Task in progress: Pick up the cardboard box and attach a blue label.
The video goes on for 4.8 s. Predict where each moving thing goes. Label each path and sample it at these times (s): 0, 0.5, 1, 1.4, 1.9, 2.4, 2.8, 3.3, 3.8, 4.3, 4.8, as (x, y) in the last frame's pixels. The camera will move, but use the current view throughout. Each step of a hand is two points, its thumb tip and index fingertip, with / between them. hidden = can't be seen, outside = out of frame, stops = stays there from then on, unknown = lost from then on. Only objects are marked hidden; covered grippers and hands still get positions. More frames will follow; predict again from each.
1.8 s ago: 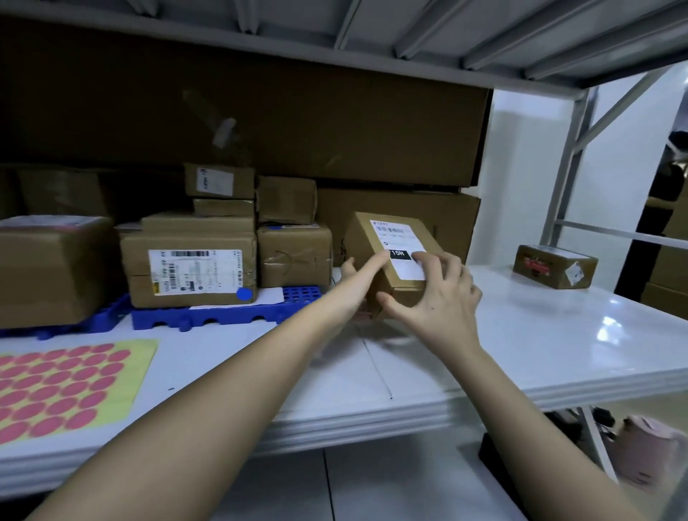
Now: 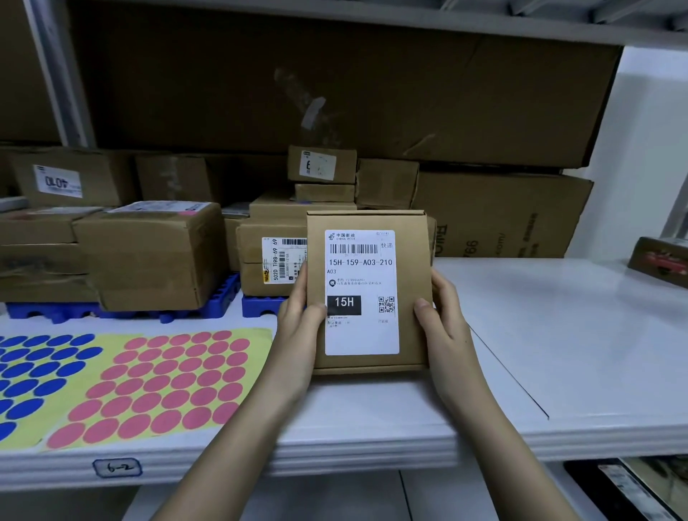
flat cardboard box with 15H shipping label: (369, 292) (376, 307) (383, 322) (381, 325) (408, 323) stops

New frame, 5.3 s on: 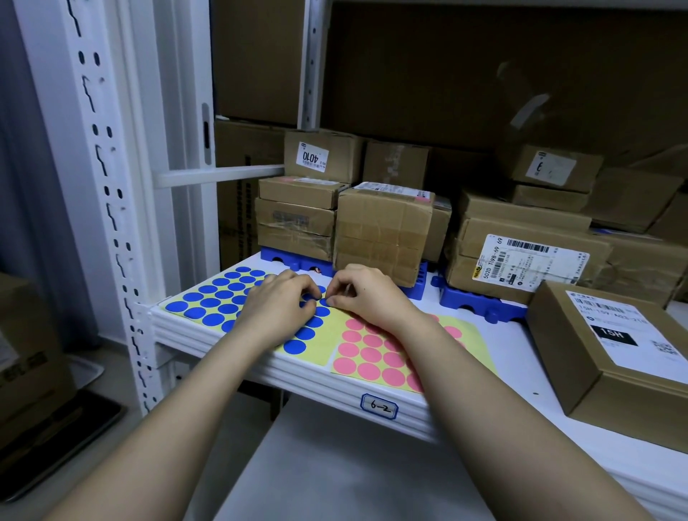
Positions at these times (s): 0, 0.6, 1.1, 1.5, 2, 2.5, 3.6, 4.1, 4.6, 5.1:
sheet of blue dot stickers: (241, 310) (245, 319) (249, 317) (262, 304) (272, 315) (269, 317) (275, 319) (268, 308) (245, 310) (237, 304)
round blue sticker: hidden hidden hidden hidden hidden hidden (321, 263) (319, 260) (329, 258) (357, 215)
left hand: (315, 294)/(320, 289) (309, 302)/(311, 280) (308, 299)/(307, 269) (322, 281)/(320, 224) (318, 240)/(328, 242) (318, 244)/(333, 242) (318, 246)/(333, 244) (314, 245)/(328, 248) (323, 275)/(332, 275) (380, 327)/(383, 312)
right hand: (326, 300)/(327, 297) (319, 309)/(338, 300) (318, 294)/(325, 271) (328, 258)/(334, 246) (333, 248)/(348, 228) (317, 259)/(321, 246) (320, 261)/(320, 251) (322, 254)/(319, 251) (339, 255)/(339, 243) (364, 215)/(366, 205)

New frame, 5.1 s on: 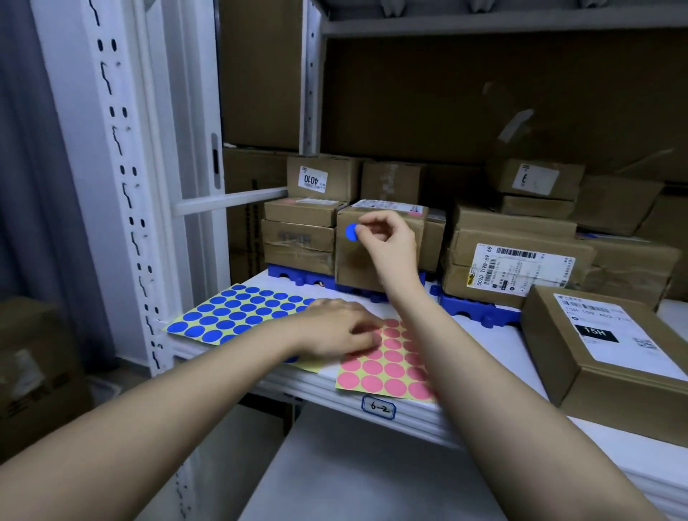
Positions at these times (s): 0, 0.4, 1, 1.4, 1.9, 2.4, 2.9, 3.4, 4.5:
sheet of blue dot stickers: (247, 320) (267, 322) stops
round blue sticker: (353, 232) (393, 255) (594, 265) (658, 317) (665, 352) (663, 361) (678, 367) (670, 371) (652, 369)
sheet of pink dot stickers: (392, 360) (407, 359) (499, 377) stops
left hand: (379, 334)/(382, 321) (379, 329)/(388, 320) (587, 263)/(592, 264) (650, 312)/(653, 317) (624, 322)/(652, 337) (635, 343)/(643, 357) (632, 344)/(642, 354) (631, 344)/(641, 355) (618, 333)/(563, 297)
right hand: (359, 231)/(360, 223) (400, 251)/(399, 242) (600, 261)/(605, 255) (659, 306)/(673, 312) (664, 342)/(665, 349) (660, 353)/(667, 359) (680, 353)/(676, 359) (665, 362)/(663, 366) (655, 350)/(665, 319)

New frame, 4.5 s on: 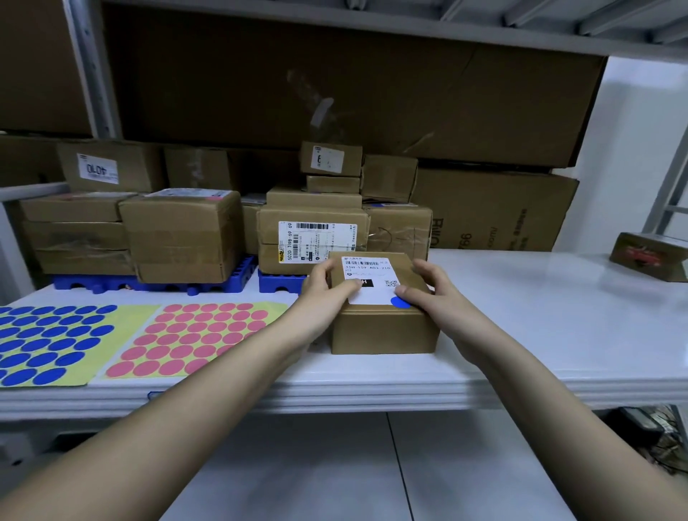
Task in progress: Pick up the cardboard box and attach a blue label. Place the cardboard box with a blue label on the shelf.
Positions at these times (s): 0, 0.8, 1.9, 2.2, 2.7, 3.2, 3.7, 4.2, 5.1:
flat cardboard box with 15H shipping label: (383, 304) (391, 277) (448, 219) (432, 165) (406, 139) (397, 140) (394, 141) stops
round blue sticker: (401, 302) (415, 288) (474, 214) (459, 153) hidden hidden hidden hidden hidden
left hand: (365, 279)/(341, 258) (369, 269)/(370, 247) (424, 225)/(398, 193) (415, 161)/(387, 141) (378, 130)/(368, 120) (350, 152)/(348, 120) (342, 165)/(341, 140) (343, 168)/(339, 134) (485, 207)/(475, 169)
right hand: (396, 286)/(409, 262) (419, 272)/(412, 258) (498, 200)/(480, 203) (476, 142)/(473, 149) (428, 112)/(443, 126) (418, 113)/(436, 129) (416, 130)/(428, 135) (411, 140)/(428, 139) (529, 206)/(556, 188)

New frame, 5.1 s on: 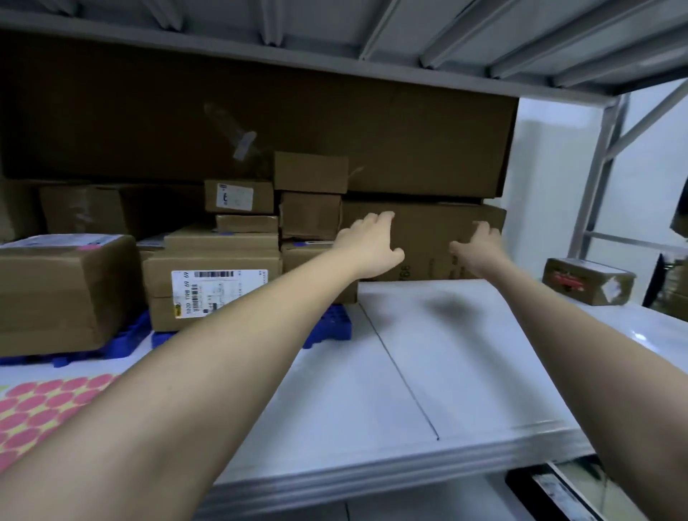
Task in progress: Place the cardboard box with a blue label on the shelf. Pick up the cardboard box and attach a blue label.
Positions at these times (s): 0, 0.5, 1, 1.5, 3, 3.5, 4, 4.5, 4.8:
small cardboard box with red print: (588, 280) (588, 280) (575, 283) (567, 286) (403, 247) (303, 273) (297, 295) (301, 311) (299, 317)
left hand: (401, 247)/(391, 207) (499, 274)/(488, 240) (524, 290)/(517, 264) (528, 291)/(521, 267) (397, 230)/(384, 244) (252, 274)/(229, 253) (236, 329)/(227, 298) (235, 349)/(230, 307) (235, 361)/(227, 315)
right hand: (452, 241)/(477, 222) (543, 277)/(562, 258) (577, 281)/(600, 258) (573, 272)/(586, 267) (411, 245)/(440, 217) (299, 283)/(317, 257) (294, 320)/(304, 294) (296, 341)/(306, 298) (296, 348)/(304, 306)

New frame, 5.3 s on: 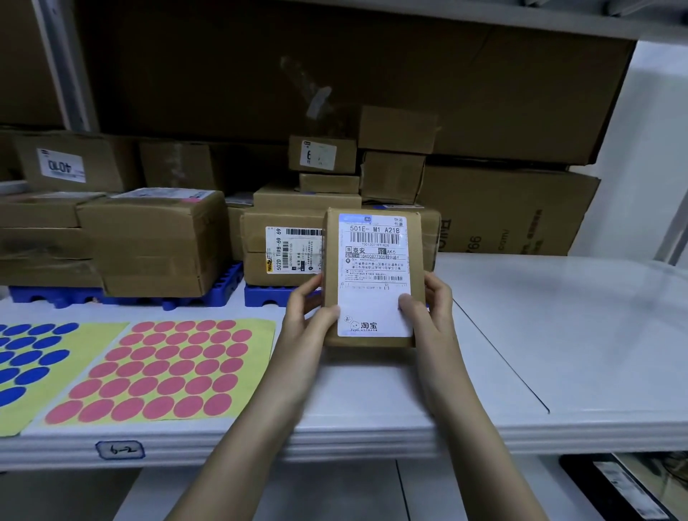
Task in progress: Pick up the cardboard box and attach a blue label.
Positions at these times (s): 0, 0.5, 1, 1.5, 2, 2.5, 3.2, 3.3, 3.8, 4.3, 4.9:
sheet of blue dot stickers: (39, 371) (39, 371) (39, 371) (39, 371) (39, 371) (23, 370) (30, 374) (25, 377) (30, 389) (39, 383) (82, 321)
small cardboard box with red print: (373, 277) (387, 310) (384, 322) (413, 321) stops
left hand: (343, 302)/(335, 274) (355, 303)/(362, 282) (358, 298)/(359, 297) (207, 321)/(228, 310) (6, 343)/(41, 326) (31, 359)/(52, 337) (16, 361)/(46, 337) (11, 366)/(43, 341) (1, 380)/(30, 356) (20, 376)/(30, 331) (35, 280)/(11, 226)
right hand: (399, 297)/(407, 271) (430, 301)/(398, 309) (432, 314)/(407, 313) (276, 285)/(274, 283) (62, 333)/(52, 336) (40, 360)/(48, 352) (54, 353)/(51, 350) (49, 358)/(49, 352) (44, 361)/(64, 340) (47, 359)/(77, 335) (59, 276)/(84, 229)

